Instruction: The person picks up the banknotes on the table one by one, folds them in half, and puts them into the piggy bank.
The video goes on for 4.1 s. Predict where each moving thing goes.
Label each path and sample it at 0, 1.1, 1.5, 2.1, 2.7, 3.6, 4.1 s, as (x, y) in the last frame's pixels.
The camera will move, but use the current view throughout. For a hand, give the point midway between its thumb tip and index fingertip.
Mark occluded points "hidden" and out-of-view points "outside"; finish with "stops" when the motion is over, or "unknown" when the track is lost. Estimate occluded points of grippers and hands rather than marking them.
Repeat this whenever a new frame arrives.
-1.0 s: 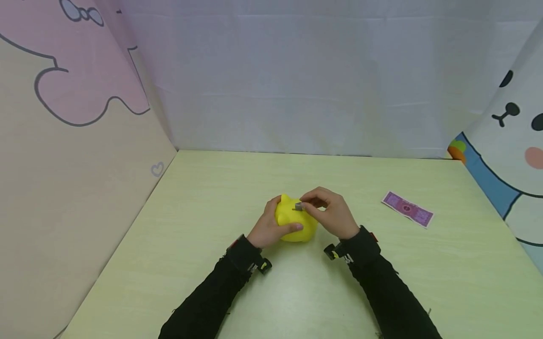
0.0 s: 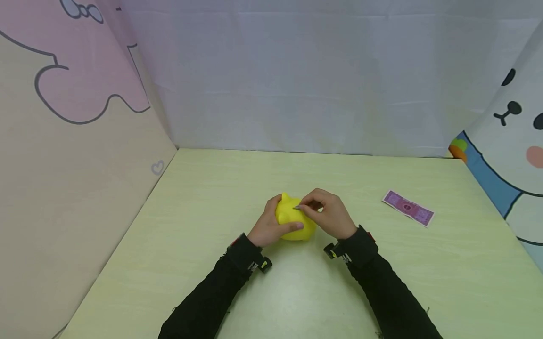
right hand: (298, 208) (299, 212) (299, 211) (316, 190) (374, 172) (429, 195) (424, 205)

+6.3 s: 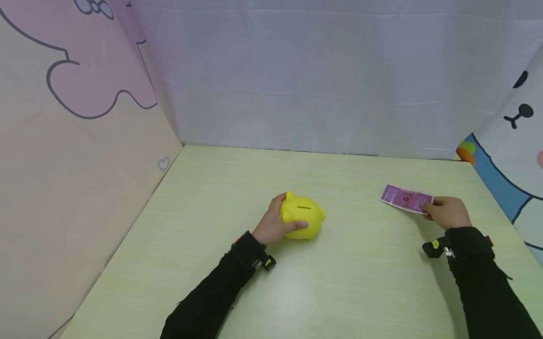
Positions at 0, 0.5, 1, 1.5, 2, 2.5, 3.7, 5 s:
purple banknote: (406, 200) (393, 192) (372, 186) (349, 185) (322, 189) (312, 191) stops
left hand: (296, 207) (296, 207) (295, 203) (291, 190) (294, 184) (290, 186) (287, 185) (293, 185)
right hand: (424, 204) (407, 195) (385, 190) (364, 191) (338, 192) (326, 194) stops

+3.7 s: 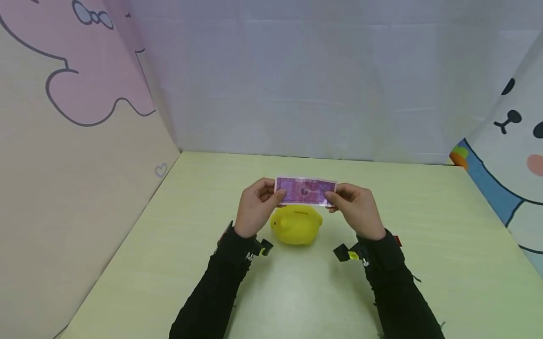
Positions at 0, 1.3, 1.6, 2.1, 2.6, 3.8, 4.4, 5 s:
left hand: (284, 190) (289, 189) (297, 192) (301, 195) (302, 199) stops
right hand: (324, 195) (323, 198) (321, 198) (319, 199) (317, 198) (317, 194) (313, 202) (312, 204)

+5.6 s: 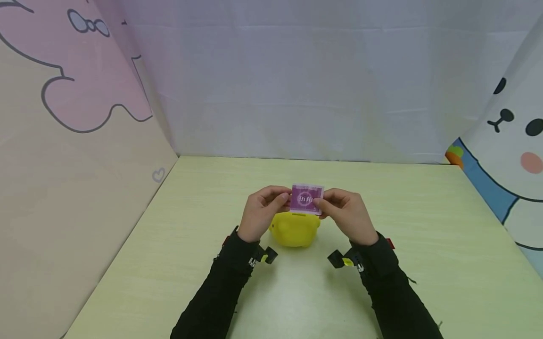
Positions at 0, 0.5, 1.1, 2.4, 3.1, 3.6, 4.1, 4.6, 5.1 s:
left hand: (288, 194) (291, 195) (298, 200) (301, 206) (301, 209) (300, 207) (301, 207) (300, 204) (299, 203)

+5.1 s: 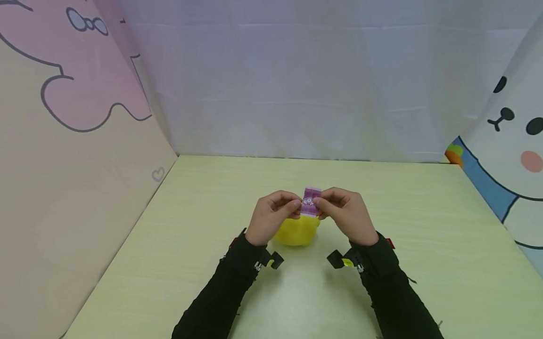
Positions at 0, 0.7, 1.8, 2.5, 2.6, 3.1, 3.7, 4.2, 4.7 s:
left hand: (300, 202) (302, 204) (308, 207) (308, 210) (308, 210) (308, 210) (308, 213) stops

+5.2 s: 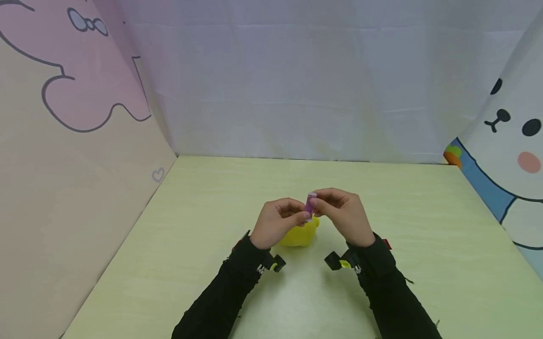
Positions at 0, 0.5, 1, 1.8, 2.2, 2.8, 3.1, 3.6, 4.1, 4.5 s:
left hand: (308, 213) (307, 211) (308, 211) (299, 196) (294, 205) (293, 213) stops
right hand: (310, 199) (308, 203) (310, 202) (316, 200) (315, 201) (310, 201) (304, 202) (300, 204) stops

